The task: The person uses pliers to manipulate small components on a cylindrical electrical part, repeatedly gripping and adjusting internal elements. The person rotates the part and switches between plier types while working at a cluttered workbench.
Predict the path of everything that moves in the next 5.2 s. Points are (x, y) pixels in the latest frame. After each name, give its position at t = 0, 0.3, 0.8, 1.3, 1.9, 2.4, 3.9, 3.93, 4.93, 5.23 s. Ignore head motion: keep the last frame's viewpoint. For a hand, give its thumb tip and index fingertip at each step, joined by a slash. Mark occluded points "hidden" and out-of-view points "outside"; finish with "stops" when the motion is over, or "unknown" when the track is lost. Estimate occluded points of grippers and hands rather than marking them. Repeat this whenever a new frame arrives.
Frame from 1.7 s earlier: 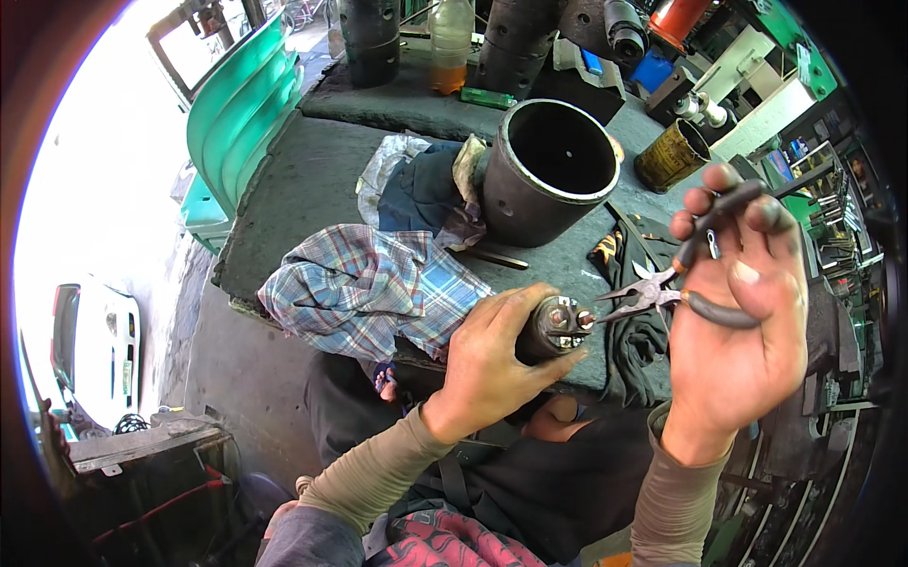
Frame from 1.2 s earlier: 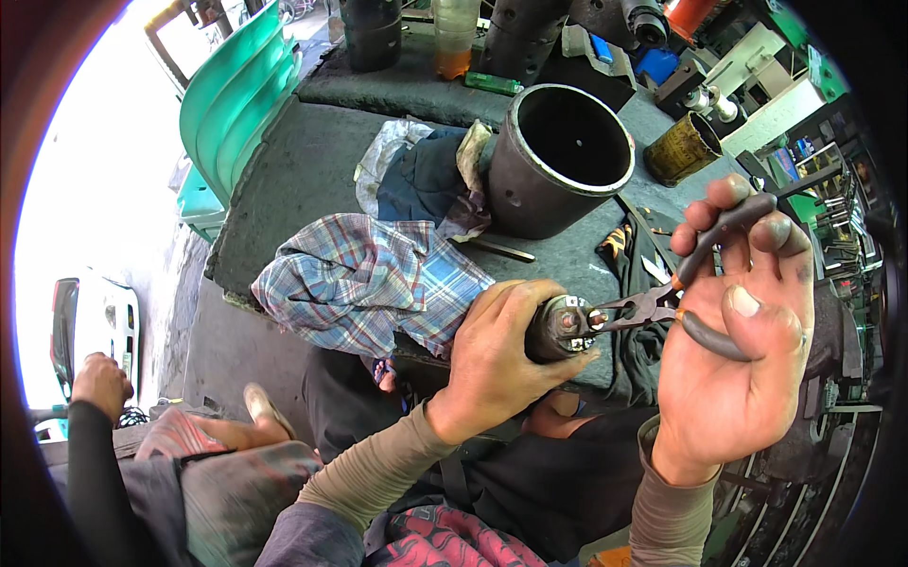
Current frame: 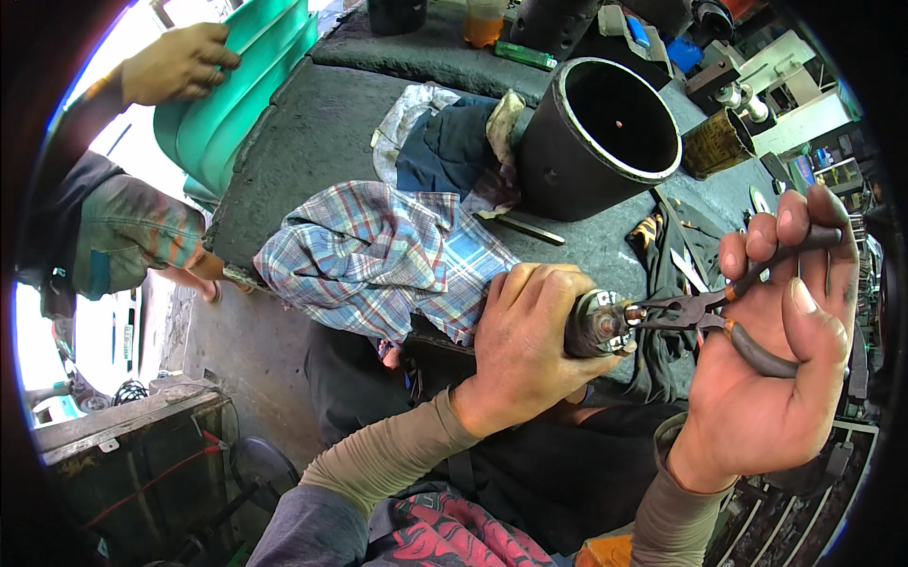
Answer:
cylindrical starter solenoid: (597, 325) (596, 327) (595, 325) (596, 326) (598, 327) (595, 328) (580, 322) (582, 321) (583, 312) (591, 312)
grey-handled needle-nose pliers: (709, 309) (707, 310) (708, 307) (710, 306) (711, 312) (707, 311) (714, 320) (712, 327) (718, 315) (706, 314)
left hand: (605, 347)/(589, 290) (598, 350)/(590, 292) (597, 348)/(586, 292) (598, 350)/(586, 297) (601, 353)/(589, 295) (602, 348)/(585, 290) (606, 343)/(576, 286) (606, 343)/(576, 286) (604, 327)/(577, 283) (608, 331)/(578, 285)
right hand: (817, 311)/(806, 183) (819, 326)/(801, 180) (822, 324)/(794, 162) (841, 310)/(813, 177) (834, 324)/(821, 199) (816, 330)/(817, 198) (813, 321)/(803, 254) (815, 324)/(801, 263) (811, 301)/(823, 200) (800, 301)/(817, 189)

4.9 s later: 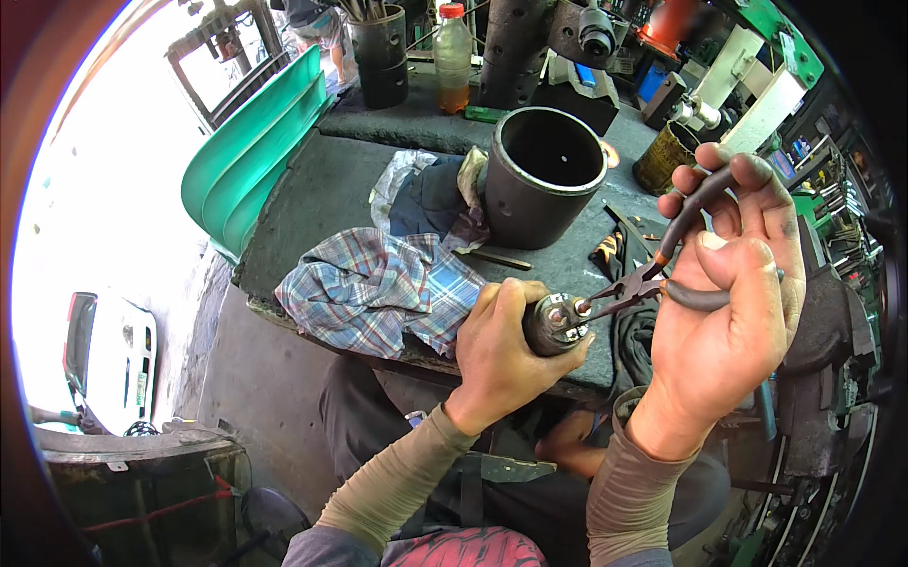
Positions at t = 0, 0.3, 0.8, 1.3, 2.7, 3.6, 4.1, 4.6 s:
cylindrical starter solenoid: (555, 323) (562, 323) (569, 324) (571, 325) (579, 324) (574, 329) (563, 331) (554, 331)
grey-handled needle-nose pliers: (648, 281) (637, 283) (645, 280) (649, 277) (655, 279) (648, 281) (618, 274) (681, 255)
right hand: (730, 237)/(726, 151) (713, 238)/(717, 144) (727, 228)/(725, 140) (709, 195)/(709, 131) (718, 235)/(724, 160) (725, 238)/(703, 137) (711, 274)/(688, 162) (743, 153)/(713, 129)

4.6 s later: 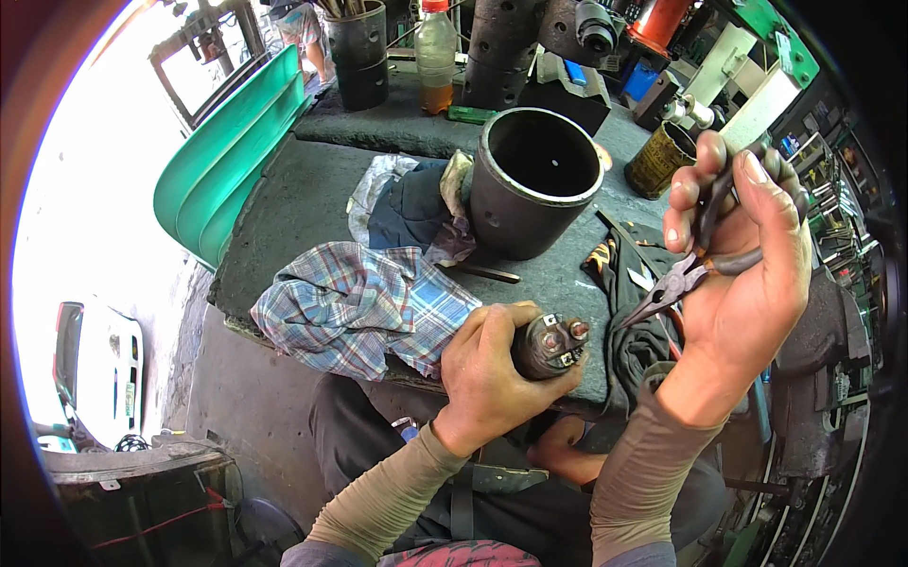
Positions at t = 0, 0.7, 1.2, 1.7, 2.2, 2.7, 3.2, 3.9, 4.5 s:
grey-handled needle-nose pliers: (687, 275) (644, 302) (640, 306) (639, 303) (640, 305) (639, 303) (635, 301) (637, 303) (660, 307)
right hand: (757, 168)/(725, 139) (731, 278)/(727, 188) (721, 260)/(721, 189) (721, 243)/(715, 187) (705, 253)/(727, 182) (694, 256)/(727, 168) (686, 236)/(706, 148) (691, 275)/(667, 129) (732, 311)/(630, 143)

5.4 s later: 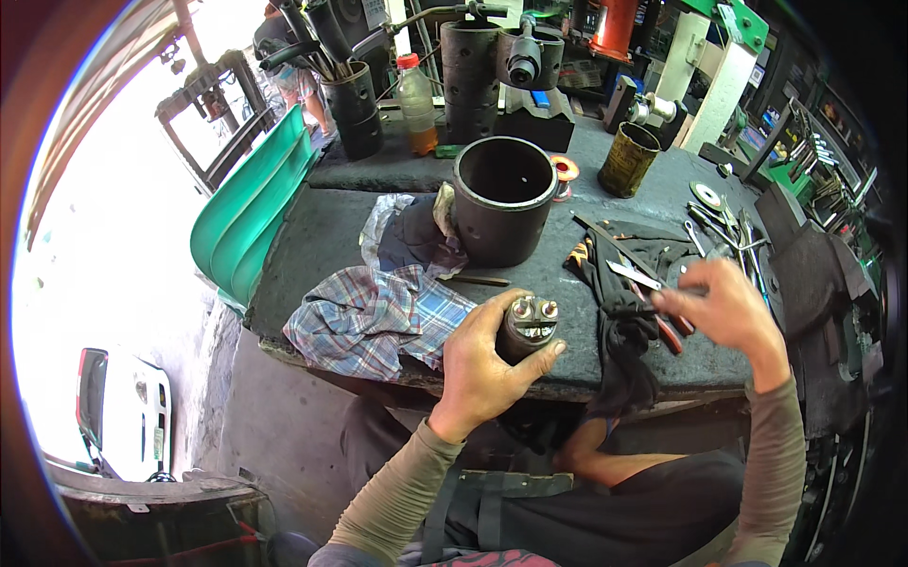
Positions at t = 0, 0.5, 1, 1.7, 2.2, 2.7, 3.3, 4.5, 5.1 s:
grey-handled needle-nose pliers: (681, 292) (724, 303) (664, 349) (624, 359) (613, 340) (613, 350) (620, 340) (623, 335) (621, 352)
left hand: (555, 348)/(522, 297) (528, 313)/(527, 277) (531, 311)/(534, 294) (548, 371)/(503, 289) (550, 358)/(518, 302) (547, 361)/(522, 303) (550, 366)/(525, 300) (554, 364)/(526, 303) (561, 361)/(528, 305)
right hand: (658, 297)/(687, 304) (737, 341)/(719, 335) (667, 374)/(680, 371) (640, 388)/(652, 370) (630, 369)/(645, 343) (632, 382)/(647, 354) (635, 362)/(648, 351) (643, 361)/(650, 338) (635, 385)/(650, 369)

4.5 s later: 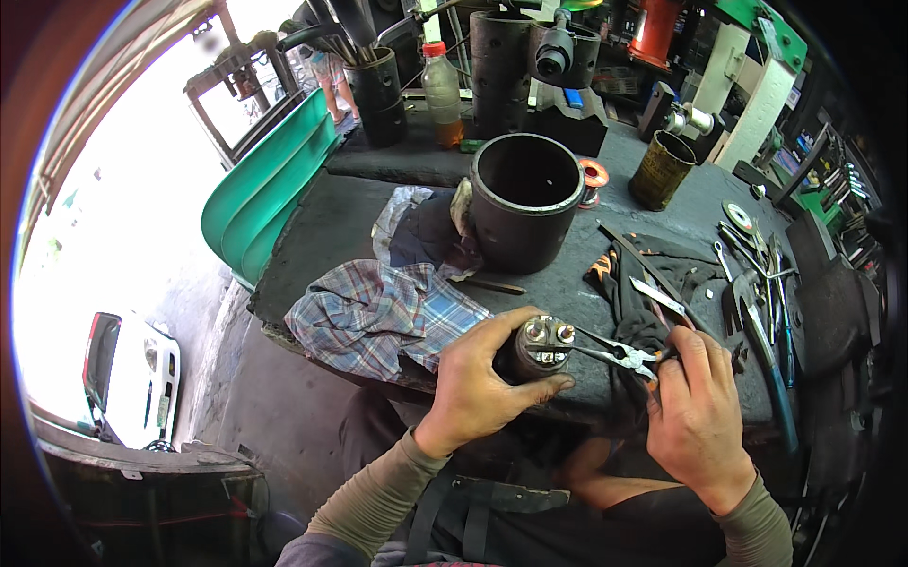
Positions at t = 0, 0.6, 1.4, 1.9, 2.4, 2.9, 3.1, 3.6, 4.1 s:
grey-handled needle-nose pliers: (638, 360) (632, 377) (633, 375) (635, 379) (637, 378) (661, 360) (639, 348) (622, 343) (622, 343)
red-handled combination pliers: (660, 305) (660, 305) (660, 305) (660, 305) (660, 305) (660, 305) (660, 305) (652, 314) (717, 260)
black cloth with orange print: (641, 301) (641, 301) (641, 301) (641, 301) (641, 301) (641, 301) (641, 301) (641, 301) (671, 284)
left hand: (562, 383)/(539, 315) (570, 380)/(542, 318) (567, 380)/(541, 318) (567, 381)/(539, 319) (563, 385)/(538, 319) (561, 383)/(535, 317) (560, 382)/(528, 306) (541, 431)/(490, 371) (576, 472)/(573, 443)
right hand: (655, 390)/(666, 367) (644, 416)/(661, 400) (650, 418)/(670, 382) (645, 417)/(664, 402) (651, 412)/(654, 361) (660, 392)/(685, 376) (635, 388)/(657, 371) (667, 344)/(677, 337) (746, 288)/(761, 297)

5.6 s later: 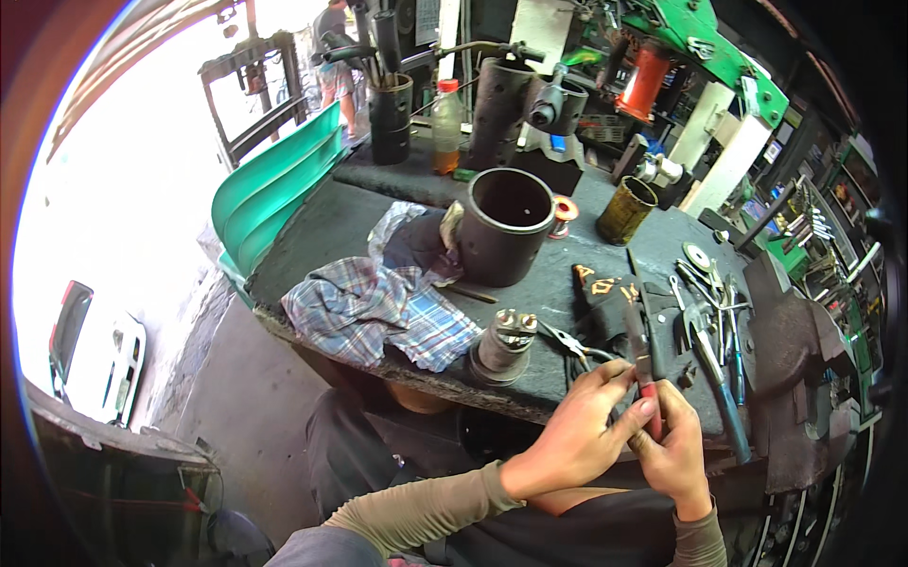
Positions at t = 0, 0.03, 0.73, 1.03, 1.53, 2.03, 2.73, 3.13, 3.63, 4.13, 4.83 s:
cylindrical starter solenoid: (504, 344) (504, 344) (511, 341) (510, 343) (513, 352) (512, 361) (515, 360) (514, 369) (513, 378) stops
red-handled combination pliers: (644, 376) (639, 377) (583, 352) (583, 359) (585, 378) (588, 374) (589, 380) (583, 395) (582, 411) (591, 402) (633, 368)
left hand: (649, 412)/(642, 374) (637, 418)/(630, 378) (530, 369)/(511, 312) (529, 372)/(514, 315) (527, 376)/(517, 323) (521, 385)/(516, 328) (525, 378)/(515, 330) (527, 383)/(515, 335) (528, 387)/(518, 341) stops
right hand: (621, 432)/(634, 407) (622, 430)/(634, 406) (614, 406)/(613, 363) (607, 412)/(613, 373) (611, 437)/(619, 413) (612, 406)/(620, 383) (605, 426)/(616, 386) (598, 446)/(616, 407) (597, 444)/(613, 418) (613, 427)/(630, 414) (633, 395)/(643, 363)

